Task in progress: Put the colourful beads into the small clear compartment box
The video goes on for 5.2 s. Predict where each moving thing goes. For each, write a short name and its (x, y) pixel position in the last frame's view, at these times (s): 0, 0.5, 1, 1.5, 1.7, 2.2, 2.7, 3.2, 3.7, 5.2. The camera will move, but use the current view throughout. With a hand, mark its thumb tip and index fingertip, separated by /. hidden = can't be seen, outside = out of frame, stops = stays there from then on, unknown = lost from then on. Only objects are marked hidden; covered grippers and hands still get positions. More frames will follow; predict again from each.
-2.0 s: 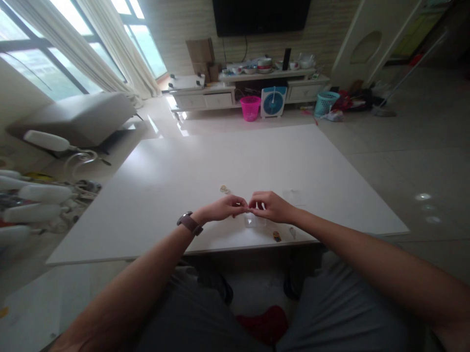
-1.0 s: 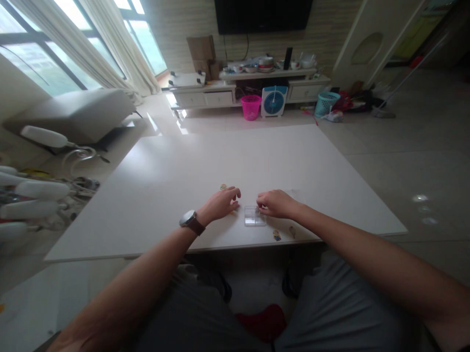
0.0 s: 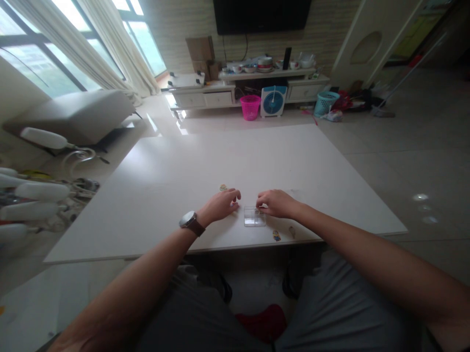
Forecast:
small gold ring: (222, 187) (222, 187) (222, 187) (222, 187) (222, 187) (222, 187) (220, 188) (220, 189) (221, 191) (253, 202)
left hand: (238, 205)/(239, 202) (238, 204)/(239, 202) (237, 205)/(240, 203) (216, 190)/(216, 190) (218, 192)/(219, 188) (221, 188)/(223, 187) (220, 189)/(219, 190) (217, 191)/(217, 194) (220, 192)/(221, 193) (255, 203)/(256, 209)

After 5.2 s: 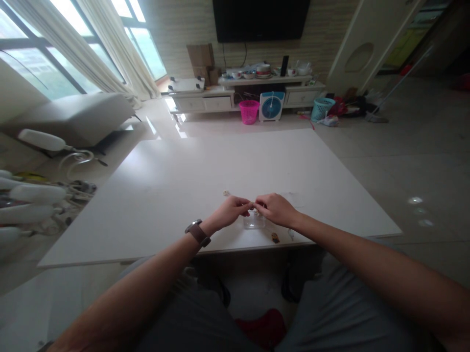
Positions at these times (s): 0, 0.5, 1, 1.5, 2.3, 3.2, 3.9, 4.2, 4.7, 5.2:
left hand: (254, 205)/(255, 211) (255, 204)/(252, 206) (255, 204)/(252, 207) (254, 204)/(251, 206) (253, 203)/(248, 204) (255, 203)/(254, 205) (256, 204)/(254, 205) (256, 202)/(254, 203) (256, 202)/(254, 204) (253, 202)/(250, 204)
right hand: (254, 205)/(258, 212) (252, 204)/(253, 208) (253, 204)/(251, 205) (251, 203)/(252, 203) (251, 203)/(251, 204) (251, 204)/(252, 204) (253, 203)/(252, 205) (252, 200)/(254, 200) (252, 201)/(253, 203) (250, 207)/(251, 205)

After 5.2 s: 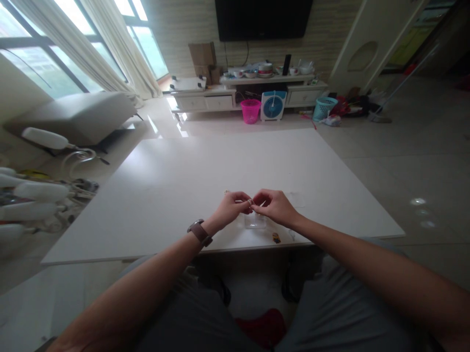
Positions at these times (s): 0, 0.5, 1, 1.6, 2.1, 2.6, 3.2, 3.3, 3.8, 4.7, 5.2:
small gold ring: (251, 202) (253, 201) (253, 203) (253, 206) (254, 204) (251, 203) (252, 204) (253, 205) (251, 212) hidden hidden
left hand: (255, 203)/(252, 204) (256, 201)/(252, 201) (255, 202)/(252, 203) (256, 205)/(253, 205) (254, 202)/(253, 203) (252, 201)/(249, 202) (252, 199)/(251, 201) (251, 200)/(248, 199) (247, 203)/(246, 202) stops
right hand: (252, 207)/(252, 205) (253, 200)/(255, 200) (253, 201)/(252, 203) (251, 205)/(252, 206) (252, 203)/(255, 202) (251, 202)/(250, 201) (252, 203)/(253, 203) (252, 205)/(252, 205) (251, 211)/(250, 213) (253, 211)/(251, 211) (251, 231)/(250, 225)

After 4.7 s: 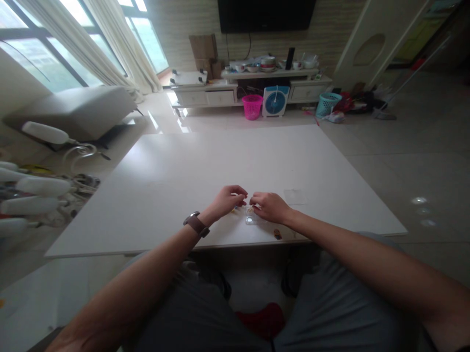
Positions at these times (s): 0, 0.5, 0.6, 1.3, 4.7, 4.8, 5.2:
left hand: (246, 197)/(248, 198) (246, 197)/(248, 197) (245, 197)/(247, 197) (246, 197)/(247, 197) (245, 219)/(248, 225) stops
right hand: (254, 207)/(252, 207) (252, 227)/(251, 221) (253, 227)/(252, 222) (256, 223)/(252, 220) unknown

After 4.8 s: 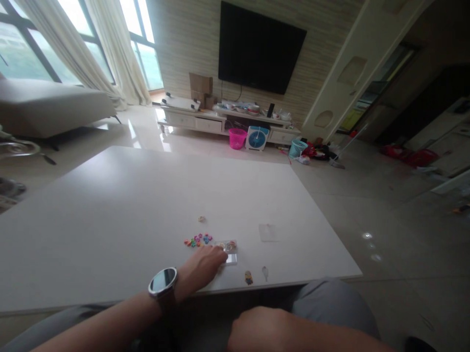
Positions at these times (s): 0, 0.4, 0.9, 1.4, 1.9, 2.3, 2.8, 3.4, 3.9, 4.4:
left hand: (217, 259)/(219, 267) (216, 261)/(219, 267) (217, 261)/(219, 266) (214, 260)/(215, 264) (213, 261)/(217, 261) (213, 262)/(218, 261) (212, 263)/(217, 263) (214, 261)/(218, 261) (218, 251)/(218, 256) (219, 245)/(222, 247)

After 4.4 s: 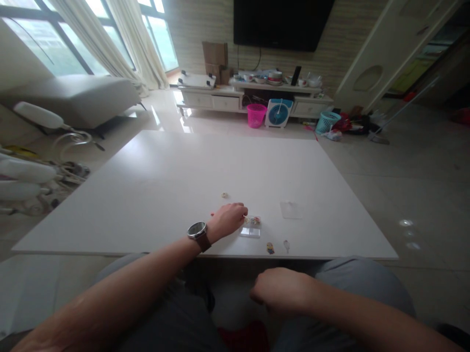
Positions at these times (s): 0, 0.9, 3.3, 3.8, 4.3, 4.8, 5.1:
left hand: (242, 217)/(244, 219) (222, 198)/(223, 196) (226, 207)/(229, 207) (225, 207)/(228, 207) (221, 206)/(225, 204) (224, 212)/(226, 212) (222, 209)/(225, 209)

